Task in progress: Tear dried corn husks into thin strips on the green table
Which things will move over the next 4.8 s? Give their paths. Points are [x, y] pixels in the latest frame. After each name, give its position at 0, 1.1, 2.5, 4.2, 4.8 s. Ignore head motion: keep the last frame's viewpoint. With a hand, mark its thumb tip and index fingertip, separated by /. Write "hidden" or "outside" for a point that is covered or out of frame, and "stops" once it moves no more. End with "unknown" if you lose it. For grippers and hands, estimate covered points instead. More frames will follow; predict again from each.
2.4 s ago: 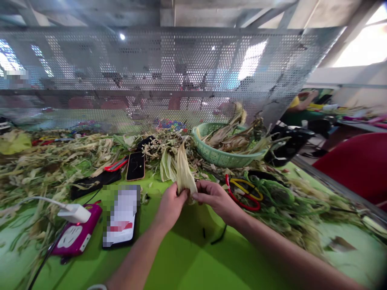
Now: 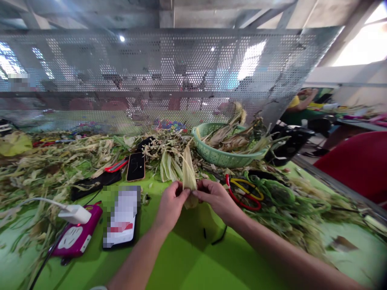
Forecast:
pale dried corn husk: [189, 176] [182, 173] [193, 181] [181, 173] [191, 177]
left hand: [191, 188]/[191, 188] [182, 182]/[179, 184] [190, 189]/[191, 190] [182, 182]/[182, 186] [190, 188]/[190, 187]

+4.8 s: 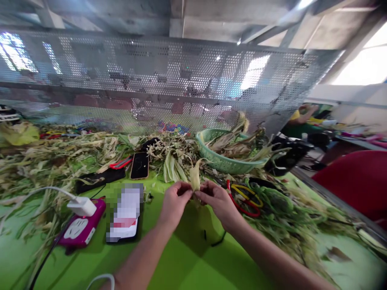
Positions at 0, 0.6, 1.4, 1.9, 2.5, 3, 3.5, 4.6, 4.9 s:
pale dried corn husk: [195, 179] [182, 178] [193, 178] [200, 186] [208, 185] [215, 183] [202, 182] [196, 186] [193, 181]
left hand: [193, 190]/[194, 188] [188, 184]/[188, 183] [190, 184]/[194, 192] [205, 196]/[208, 205] [207, 199]/[209, 208] [198, 188]/[197, 201] [189, 187]/[190, 197] [191, 183]/[191, 185] [179, 175]/[186, 179]
right hand: [195, 191]/[200, 192] [192, 199]/[194, 201] [201, 189]/[197, 185] [208, 185]/[205, 188] [203, 192]/[202, 200] [212, 184]/[209, 187] [220, 181]/[219, 162] [206, 188]/[204, 195] [207, 187]/[205, 193]

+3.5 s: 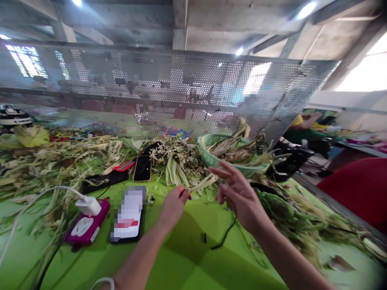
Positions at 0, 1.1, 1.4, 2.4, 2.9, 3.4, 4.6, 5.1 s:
pale dried corn husk: [203, 184] [197, 188] [194, 184] [199, 195] [200, 196] [201, 198] [205, 198] [206, 195]
left hand: [190, 189]/[191, 199] [191, 185]/[192, 188] [180, 177]/[187, 181] [202, 196]/[200, 200] [201, 194]/[204, 202] [199, 193]/[201, 205] [204, 198]/[207, 209] [205, 199]/[208, 211]
right hand: [220, 183]/[219, 165] [207, 190]/[204, 198] [207, 190]/[205, 196] [205, 195]/[206, 195] [207, 193]/[208, 193] [207, 194]/[208, 195] [211, 190]/[213, 191] [215, 187]/[216, 184]

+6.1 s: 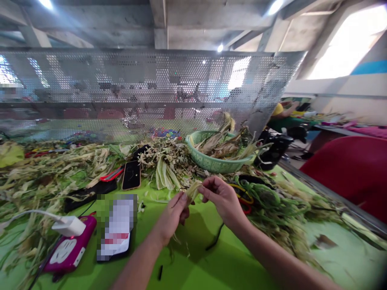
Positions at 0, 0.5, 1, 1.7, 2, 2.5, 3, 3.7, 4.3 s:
pale dried corn husk: [192, 192] [191, 192] [192, 198] [194, 198] [191, 192] [201, 197] [168, 178] [153, 192] [152, 205]
left hand: [186, 194]/[190, 203] [189, 196]/[190, 203] [188, 195]/[191, 202] [192, 200]/[191, 205] [189, 196]/[190, 199] [197, 205]/[197, 216] [171, 183]/[178, 188] [156, 201]/[162, 217] [153, 214]/[155, 227]
right hand: [199, 187]/[204, 188] [201, 188]/[202, 182] [200, 190]/[201, 187] [201, 188]/[203, 187] [193, 197]/[190, 191] [201, 184]/[199, 191] [177, 211]/[178, 208] [178, 233]/[187, 245] [225, 170]/[224, 181]

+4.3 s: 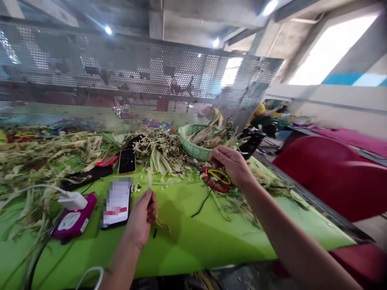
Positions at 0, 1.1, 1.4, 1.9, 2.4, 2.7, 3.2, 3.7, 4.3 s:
pale dried corn husk: [149, 182] [151, 184] [148, 183] [151, 183] [155, 184] [155, 180] [148, 177] [143, 175] [159, 183]
thin black cord: [202, 205] [202, 205] [202, 205] [202, 205] [194, 202] [195, 201] [182, 163] [158, 194] [155, 196]
left hand: [151, 188]/[152, 200] [156, 200]/[159, 199] [152, 197]/[157, 198] [153, 197]/[158, 203] [156, 199]/[161, 200] [153, 196]/[160, 196] [151, 196]/[155, 199] [147, 193]/[154, 190] [156, 195]/[159, 197]
right hand: [210, 153]/[210, 162] [201, 197]/[197, 198] [234, 178]/[228, 173] [215, 196]/[208, 195] [206, 194]/[203, 195] [200, 190]/[198, 188] [210, 136]/[209, 122] [166, 188]/[163, 191] [159, 195]/[153, 190]

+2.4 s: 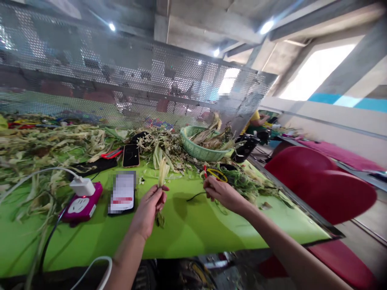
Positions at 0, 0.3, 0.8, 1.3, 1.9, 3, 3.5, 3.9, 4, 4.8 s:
pale dried corn husk: [163, 176] [162, 173] [157, 169] [153, 166] [166, 176] [160, 171] [160, 170] [162, 171] [162, 170] [193, 195]
thin black cord: [197, 195] [198, 193] [210, 140] [165, 184] [161, 187] [191, 170] [195, 168] [180, 200] [170, 196] [171, 190]
left hand: [164, 189]/[168, 190] [161, 186]/[166, 188] [159, 186]/[162, 189] [157, 183]/[162, 181] [164, 186]/[165, 188] [154, 183]/[155, 187] [153, 183]/[155, 188] [154, 182]/[160, 189] [155, 182]/[159, 189] [174, 195]/[176, 204]
right hand: [208, 188]/[205, 190] [204, 183]/[201, 182] [229, 129]/[231, 117] [174, 179]/[172, 182] [168, 185]/[161, 181] [259, 138]/[257, 148] [264, 121]/[259, 120] [181, 182]/[176, 177] [170, 190]/[167, 182] [175, 181]/[173, 184]

